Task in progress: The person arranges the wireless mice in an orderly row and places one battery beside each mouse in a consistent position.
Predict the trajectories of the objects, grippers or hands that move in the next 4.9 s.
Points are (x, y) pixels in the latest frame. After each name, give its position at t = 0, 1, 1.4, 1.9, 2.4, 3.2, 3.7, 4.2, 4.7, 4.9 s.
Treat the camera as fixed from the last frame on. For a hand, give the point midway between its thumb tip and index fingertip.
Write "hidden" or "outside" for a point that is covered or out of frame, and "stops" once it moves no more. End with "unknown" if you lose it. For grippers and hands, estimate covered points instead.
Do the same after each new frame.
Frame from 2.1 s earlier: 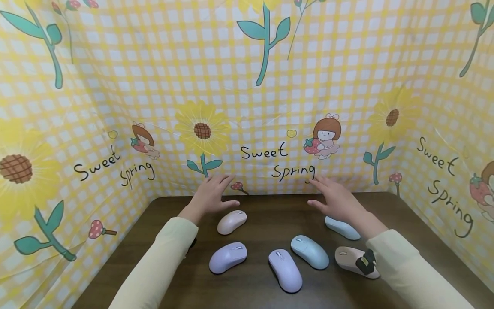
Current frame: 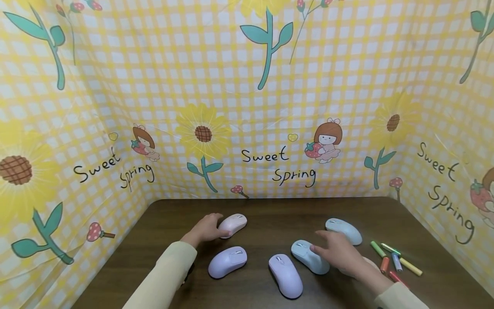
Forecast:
pink wireless mouse: (232, 225) (232, 225) (233, 225) (230, 221) (219, 212) (211, 214) stops
left hand: (220, 224) (221, 229) (221, 229) (219, 225) (209, 216) (203, 219) stops
right hand: (303, 239) (304, 254) stops

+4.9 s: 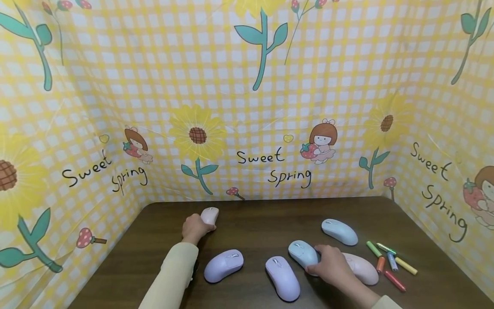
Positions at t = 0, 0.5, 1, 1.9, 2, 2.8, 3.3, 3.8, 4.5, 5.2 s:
light blue wireless mouse: (305, 255) (299, 242) (292, 230) (282, 216) (281, 215) (278, 213) (267, 212) stops
right hand: (301, 257) (295, 245) (286, 232) (276, 217) (275, 217) (270, 213) (259, 213) (257, 214) stops

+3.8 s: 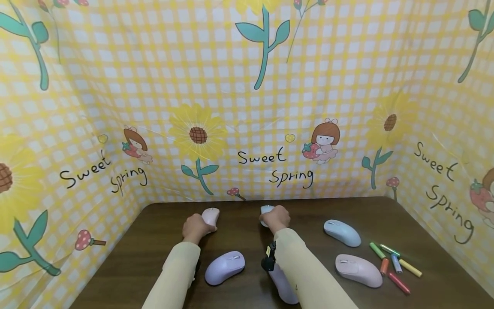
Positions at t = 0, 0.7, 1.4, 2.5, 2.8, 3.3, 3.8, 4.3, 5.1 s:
right hand: (258, 215) (259, 218) (259, 218) (262, 206) (266, 205) (281, 204) (291, 207) (304, 207) (324, 215)

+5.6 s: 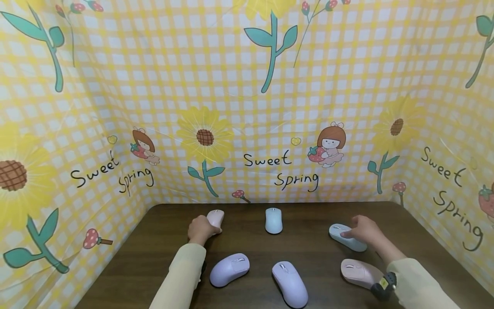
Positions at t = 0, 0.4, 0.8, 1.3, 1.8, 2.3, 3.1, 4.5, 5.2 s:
light blue wireless mouse: (347, 238) (346, 237) (345, 236) (345, 236) (347, 236) (347, 236) (336, 220) (328, 216) (329, 216)
right hand: (337, 226) (340, 231) (343, 235) (343, 237) (343, 237) (342, 236) (331, 226) (321, 220) (321, 222)

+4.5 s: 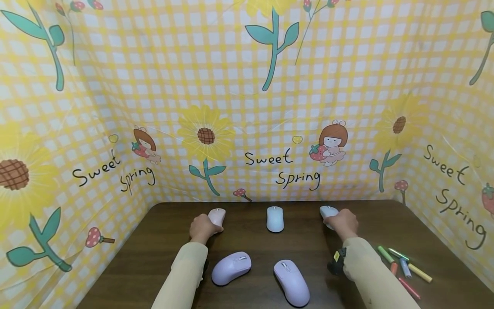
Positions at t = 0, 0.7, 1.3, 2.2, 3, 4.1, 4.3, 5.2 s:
left hand: (207, 225) (207, 225) (208, 225) (207, 225) (206, 222) (213, 228) (214, 237) (219, 261)

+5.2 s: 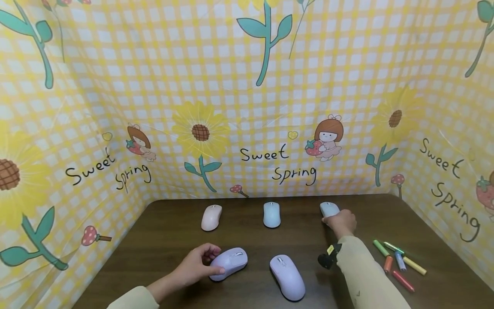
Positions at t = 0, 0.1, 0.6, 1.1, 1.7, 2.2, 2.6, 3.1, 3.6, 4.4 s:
purple wireless mouse: (228, 264) (228, 264) (228, 263) (228, 263) (218, 253) (205, 248) (199, 249) stops
left hand: (215, 258) (215, 259) (219, 262) (220, 263) (211, 251) (198, 248) (191, 248) stops

